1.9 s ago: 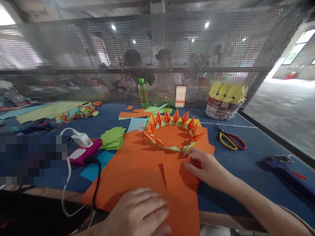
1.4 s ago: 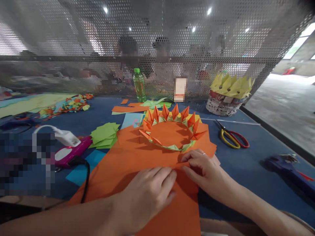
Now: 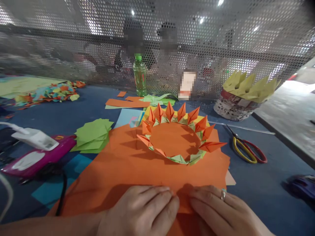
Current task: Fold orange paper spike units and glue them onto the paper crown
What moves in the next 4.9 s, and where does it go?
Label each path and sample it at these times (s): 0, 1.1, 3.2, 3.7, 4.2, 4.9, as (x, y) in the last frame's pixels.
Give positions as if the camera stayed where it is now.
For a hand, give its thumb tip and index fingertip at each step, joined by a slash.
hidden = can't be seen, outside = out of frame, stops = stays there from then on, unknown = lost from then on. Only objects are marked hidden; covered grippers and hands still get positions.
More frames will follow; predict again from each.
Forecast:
right hand: (201, 211)/(189, 203) (190, 196)/(201, 202) (192, 193)/(208, 201) (194, 190)/(205, 192) (192, 194)/(199, 192) (191, 198)/(194, 196)

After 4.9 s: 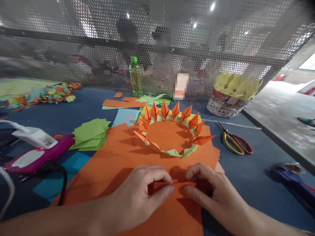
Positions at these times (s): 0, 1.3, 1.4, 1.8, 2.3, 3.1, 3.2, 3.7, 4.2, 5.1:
small orange paper square: (178, 192) (178, 188) (179, 188) (180, 193) (181, 201) (182, 198) (180, 192) (177, 182) (175, 176) (178, 184)
left hand: (171, 184)/(173, 190) (171, 183)/(170, 190) (172, 184)/(170, 190) (173, 196)/(165, 204) (174, 200)/(164, 208) (176, 198)/(162, 208) (174, 194)/(163, 203) (171, 184)/(163, 192) (169, 179)/(160, 187) (172, 189)/(158, 196)
right hand: (184, 186)/(187, 184) (186, 182)/(190, 191) (187, 182)/(190, 191) (193, 189)/(192, 193) (181, 209)/(179, 184) (191, 201)/(184, 183) (190, 198)/(185, 180) (191, 183)/(190, 166) (197, 177)/(196, 162) (187, 188)/(184, 176)

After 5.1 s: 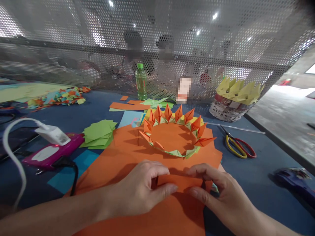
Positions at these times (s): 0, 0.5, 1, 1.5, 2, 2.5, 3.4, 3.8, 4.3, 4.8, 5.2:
small orange paper square: (181, 183) (183, 179) (183, 174) (183, 174) (183, 172) (181, 174) (181, 176) (181, 174) (180, 179) (181, 176) (184, 187)
left hand: (175, 186)/(161, 193) (176, 183)/(159, 187) (169, 174)/(157, 181) (167, 173)/(154, 179) (169, 171)/(152, 178) (169, 162)/(156, 176) (169, 170)/(164, 176) (170, 168)/(165, 175) (171, 164)/(163, 175) (166, 178)/(172, 182) (176, 209)/(173, 206)
right hand: (189, 187)/(187, 176) (192, 181)/(193, 173) (194, 177)/(194, 169) (194, 177)/(193, 168) (193, 177)/(193, 167) (192, 176)/(192, 168) (194, 175)/(191, 178) (192, 174)/(197, 180) (197, 173)/(193, 177) (199, 172)/(193, 175) (201, 179)/(184, 169)

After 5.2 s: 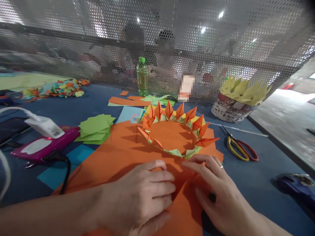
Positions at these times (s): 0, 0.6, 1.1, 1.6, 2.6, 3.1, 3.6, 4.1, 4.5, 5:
left hand: (173, 213)/(170, 209) (176, 226)/(178, 210) (174, 225)/(176, 213) (174, 225)/(177, 215) (178, 221)/(184, 208) (182, 226)/(180, 209) (184, 232)/(181, 209) (184, 228)/(182, 210) (179, 232)/(164, 227) (180, 232)/(179, 216)
right hand: (200, 181)/(183, 169) (196, 198)/(193, 210) (190, 206)/(189, 208) (188, 199)/(193, 206) (185, 195)/(192, 202) (189, 195)/(188, 191) (190, 197)/(183, 182) (195, 198)/(183, 178) (188, 199)/(181, 177) (205, 199)/(183, 176)

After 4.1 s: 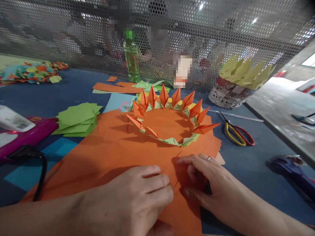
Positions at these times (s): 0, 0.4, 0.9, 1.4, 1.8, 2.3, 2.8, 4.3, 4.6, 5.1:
small orange paper square: (179, 178) (178, 178) (179, 177) (182, 172) (182, 171) (179, 174) (175, 182) (175, 175) (174, 175) (177, 175)
left hand: (182, 221)/(179, 201) (177, 224)/(160, 219) (178, 226)/(177, 207) (177, 228)/(173, 206) (175, 227)/(170, 206) (171, 198)/(169, 188) (166, 173)/(164, 164) (169, 193)/(174, 198) (166, 198)/(169, 204) (169, 189)/(173, 197)
right hand: (192, 186)/(180, 167) (185, 188)/(178, 167) (203, 186)/(180, 166) (209, 170)/(181, 156) (208, 172)/(184, 152) (205, 175)/(185, 163) (204, 183)/(185, 184) (189, 194)/(178, 196) (192, 192)/(177, 199) (205, 187)/(187, 203)

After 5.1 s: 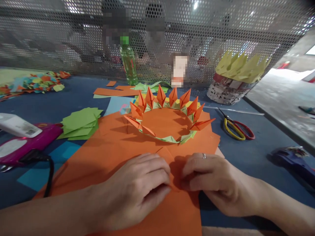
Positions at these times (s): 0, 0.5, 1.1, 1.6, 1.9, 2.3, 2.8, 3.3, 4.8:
small orange paper square: (175, 170) (175, 170) (175, 170) (173, 172) (171, 172) (171, 172) (171, 173) (169, 174) (163, 186)
left hand: (167, 184)/(171, 191) (167, 180)/(168, 188) (166, 179)/(168, 186) (169, 181)/(166, 187) (173, 200)/(172, 201) (178, 219)/(168, 204) (178, 218)/(166, 207) (173, 214)/(162, 214) outside/(163, 209)
right hand: (203, 181)/(186, 197) (204, 183)/(185, 198) (200, 186)/(175, 195) (195, 189)/(178, 202) (195, 189)/(178, 202) (193, 192)/(178, 201) (192, 196)/(175, 200) (196, 197)/(176, 204) (178, 199)/(172, 205)

